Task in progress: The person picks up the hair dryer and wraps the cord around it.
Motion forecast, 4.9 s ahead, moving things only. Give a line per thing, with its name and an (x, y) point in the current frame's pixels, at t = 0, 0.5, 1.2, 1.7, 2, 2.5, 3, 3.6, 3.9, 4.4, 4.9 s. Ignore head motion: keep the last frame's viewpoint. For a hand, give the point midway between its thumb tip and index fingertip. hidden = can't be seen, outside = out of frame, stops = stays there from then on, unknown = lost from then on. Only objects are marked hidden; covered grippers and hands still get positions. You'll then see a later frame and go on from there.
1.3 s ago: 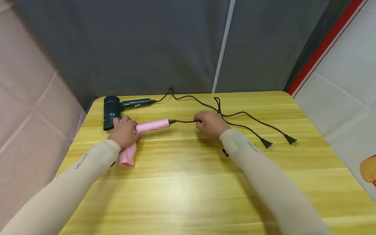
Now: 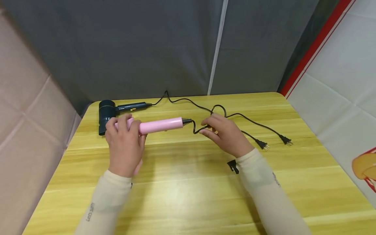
pink hair dryer: (144, 129) (145, 125) (153, 132) (155, 134) (155, 134) (152, 132) (149, 132) (152, 131) (151, 132) stops
black power cord of the pink hair dryer: (213, 116) (212, 118) (207, 120) (208, 119) (209, 127) (206, 122) (207, 123) (208, 124) (206, 124) (203, 124) (201, 124)
left hand: (140, 129) (141, 125) (151, 132) (154, 133) (154, 133) (152, 131) stops
right hand: (200, 132) (197, 136) (196, 123) (200, 120) (195, 125) (192, 131) (194, 144) (197, 144) (196, 141) stops

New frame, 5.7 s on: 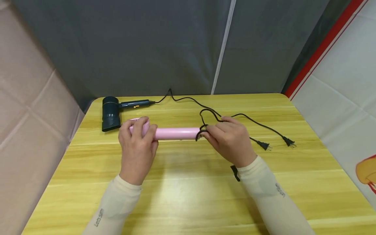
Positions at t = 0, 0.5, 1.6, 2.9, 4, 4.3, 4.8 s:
pink hair dryer: (157, 134) (158, 134) (161, 138) (157, 133) (163, 138) (164, 140) (165, 142)
black power cord of the pink hair dryer: (205, 125) (207, 125) (208, 130) (210, 129) (206, 134) (206, 135) (207, 138)
left hand: (156, 133) (156, 134) (159, 138) (155, 133) (162, 139) stops
right hand: (205, 133) (209, 126) (206, 123) (204, 146) (207, 133) (208, 131) (210, 132)

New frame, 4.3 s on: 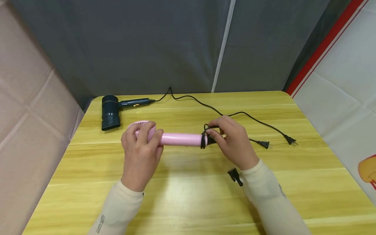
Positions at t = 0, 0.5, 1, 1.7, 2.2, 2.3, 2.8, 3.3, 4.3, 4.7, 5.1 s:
pink hair dryer: (163, 139) (164, 141) (165, 143) (162, 140) (157, 137) (156, 137) (154, 135) (156, 136) (161, 140) (162, 141) (164, 142)
black power cord of the pink hair dryer: (206, 134) (207, 137) (209, 140) (208, 140) (205, 136) (203, 135) (198, 136) (198, 139) (201, 139) (203, 141) (205, 142)
left hand: (162, 139) (161, 140) (162, 142) (160, 139) (155, 136) (154, 136) (153, 135) (155, 136) (158, 139) (160, 140) (161, 141)
right hand: (208, 131) (209, 131) (212, 131) (202, 136) (200, 147) (197, 148) (197, 153) (199, 150) (205, 133) (207, 129) (209, 129)

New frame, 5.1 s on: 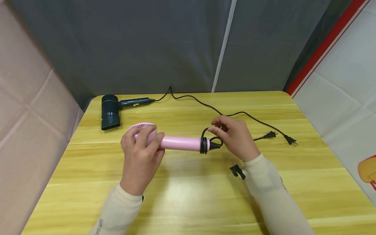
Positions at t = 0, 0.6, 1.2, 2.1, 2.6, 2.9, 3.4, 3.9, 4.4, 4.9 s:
pink hair dryer: (164, 142) (162, 141) (157, 138) (157, 137) (160, 139) (162, 140) (163, 142) (165, 144) (168, 147) (166, 144)
black power cord of the pink hair dryer: (206, 142) (204, 141) (199, 137) (198, 138) (199, 138) (200, 138) (201, 140) (204, 144) (206, 147) (205, 144)
left hand: (162, 141) (160, 140) (155, 136) (156, 137) (160, 139) (161, 140) (161, 142) (164, 144) stops
right hand: (210, 129) (205, 140) (200, 153) (201, 154) (201, 151) (202, 149) (204, 141) (207, 134) (211, 129) (205, 130)

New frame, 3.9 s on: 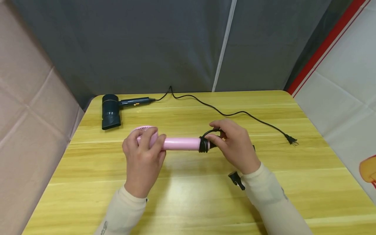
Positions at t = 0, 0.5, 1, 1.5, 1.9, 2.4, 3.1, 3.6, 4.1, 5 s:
pink hair dryer: (166, 144) (168, 146) (166, 144) (164, 139) (163, 137) (162, 136) (164, 137) (165, 139) (165, 140) (168, 144)
black power cord of the pink hair dryer: (204, 143) (207, 146) (205, 143) (203, 138) (200, 136) (199, 135) (199, 137) (201, 138) (201, 139) (205, 144)
right hand: (208, 133) (211, 129) (205, 130) (205, 143) (201, 151) (201, 154) (201, 147) (202, 139) (203, 132) (207, 126)

